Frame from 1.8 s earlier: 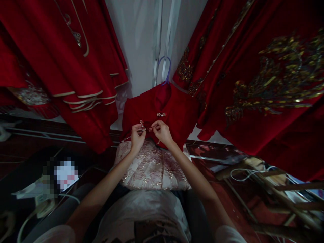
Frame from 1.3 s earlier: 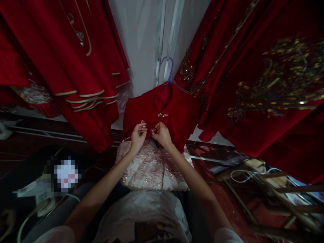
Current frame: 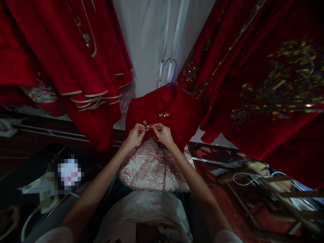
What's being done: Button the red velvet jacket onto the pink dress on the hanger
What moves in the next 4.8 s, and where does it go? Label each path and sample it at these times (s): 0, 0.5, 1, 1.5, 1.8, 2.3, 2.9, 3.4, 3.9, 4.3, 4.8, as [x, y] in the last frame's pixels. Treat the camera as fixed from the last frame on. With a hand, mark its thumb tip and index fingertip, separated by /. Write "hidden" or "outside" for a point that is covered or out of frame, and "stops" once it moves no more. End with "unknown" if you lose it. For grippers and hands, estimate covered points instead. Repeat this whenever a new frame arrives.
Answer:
left hand: [144, 131]/[144, 129] [146, 138]/[147, 136] [149, 142]/[148, 138] [150, 143]/[149, 136] [150, 140]/[148, 135] [148, 137]/[148, 136] [150, 140]/[149, 137] [150, 140]/[146, 136] [151, 140]/[149, 140] [150, 136]/[148, 136] [148, 126]/[150, 124]
right hand: [153, 127]/[152, 127] [156, 142]/[159, 141] [157, 146]/[158, 143] [155, 143]/[156, 140] [156, 141]/[157, 139] [152, 138]/[153, 137] [152, 136]/[153, 136] [159, 135]/[159, 133] [154, 139]/[154, 138] [154, 141]/[156, 140] [165, 147]/[164, 146]

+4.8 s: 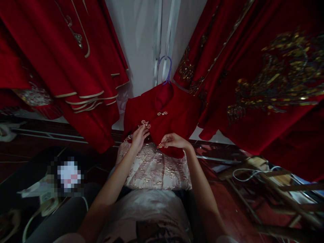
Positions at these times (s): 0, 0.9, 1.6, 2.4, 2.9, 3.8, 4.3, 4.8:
red velvet jacket: [162, 115] [164, 114] [165, 116] [165, 116] [166, 115] [168, 115] [170, 115] [164, 103]
left hand: [145, 126]/[148, 123] [159, 115]/[157, 113] [162, 116]/[164, 113] [161, 116]/[162, 118] [162, 116]/[161, 114] [163, 117]/[164, 116] [161, 116]/[161, 116] [146, 102]/[144, 103]
right hand: [163, 145]/[162, 144] [169, 152]/[166, 150] [170, 151]/[166, 150] [168, 151]/[164, 150] [163, 138]/[162, 138] [174, 114]/[171, 113] [175, 107]/[171, 103] [178, 103]/[191, 99]

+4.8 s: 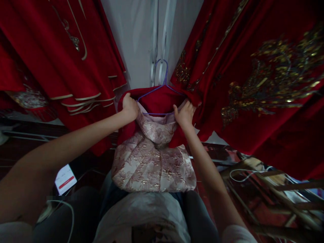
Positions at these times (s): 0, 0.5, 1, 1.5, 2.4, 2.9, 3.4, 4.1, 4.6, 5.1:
red velvet jacket: [159, 106] [158, 106] [128, 128] stops
left hand: [143, 104]/[141, 105] [138, 105]/[134, 106] [134, 104]/[134, 103] [127, 117]/[122, 119] [157, 129]/[156, 129] [163, 130]/[163, 130] [119, 108]/[122, 108] [120, 103]/[122, 105] [139, 90]/[140, 93] [134, 118]/[132, 114]
right hand: [174, 105]/[187, 101] [186, 97]/[193, 101] [194, 101]/[194, 105] [196, 114]/[197, 117] [215, 117]/[212, 115] [194, 102]/[192, 102] [189, 103]/[189, 106] [189, 102]/[190, 106] stops

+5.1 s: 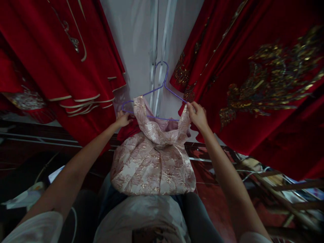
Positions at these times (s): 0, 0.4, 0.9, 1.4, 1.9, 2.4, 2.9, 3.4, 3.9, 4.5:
red velvet jacket: [129, 128] [123, 122] [129, 125] [133, 130] [136, 125] [134, 127] [144, 114] [157, 108] [157, 115] [155, 116]
left hand: [133, 119]/[132, 116] [122, 102]/[121, 102] [150, 101]/[150, 104] [145, 109]/[146, 116] [146, 103]/[145, 97] [143, 103]/[142, 96] [140, 104]/[141, 95] [141, 105]/[139, 95] [146, 110]/[141, 97] [140, 117]/[139, 100]
right hand: [189, 104]/[189, 111] [188, 104]/[188, 110] [190, 105]/[193, 113] [185, 106]/[188, 114] [171, 108]/[174, 112] [157, 114]/[159, 119] [174, 100]/[173, 97] [203, 103]/[201, 96] [172, 120]/[173, 117] [170, 118]/[172, 110]

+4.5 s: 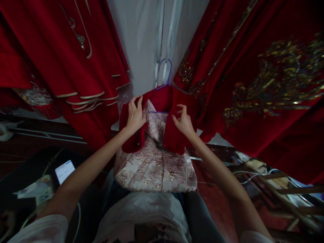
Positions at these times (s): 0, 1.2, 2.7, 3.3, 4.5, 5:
left hand: [143, 115]/[143, 98] [154, 118]/[149, 114] [161, 119]/[159, 120] [159, 121]/[158, 121] [161, 128]/[164, 123] [146, 130]/[144, 126]
right hand: [173, 116]/[176, 108] [162, 119]/[163, 116] [163, 119]/[162, 116] [162, 119]/[161, 115] [175, 130]/[179, 128] [154, 136]/[155, 128]

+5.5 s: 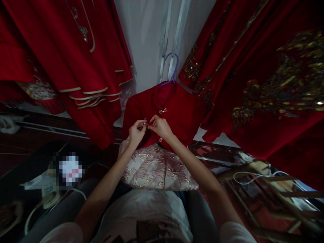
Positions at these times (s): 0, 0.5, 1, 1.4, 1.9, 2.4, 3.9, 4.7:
left hand: [145, 125]/[146, 122] [146, 125]/[146, 122] [147, 125]/[147, 123] [146, 124]/[146, 122] [153, 142]/[149, 137] [152, 144]/[154, 142] [152, 143]/[152, 140] [149, 142]/[150, 140]
right hand: [149, 127]/[150, 123] [149, 123]/[149, 121] [150, 123]/[149, 120] [151, 124]/[150, 122] [161, 139]/[161, 134] [160, 141]/[161, 140] [155, 140]/[154, 139] [153, 140]/[150, 140]

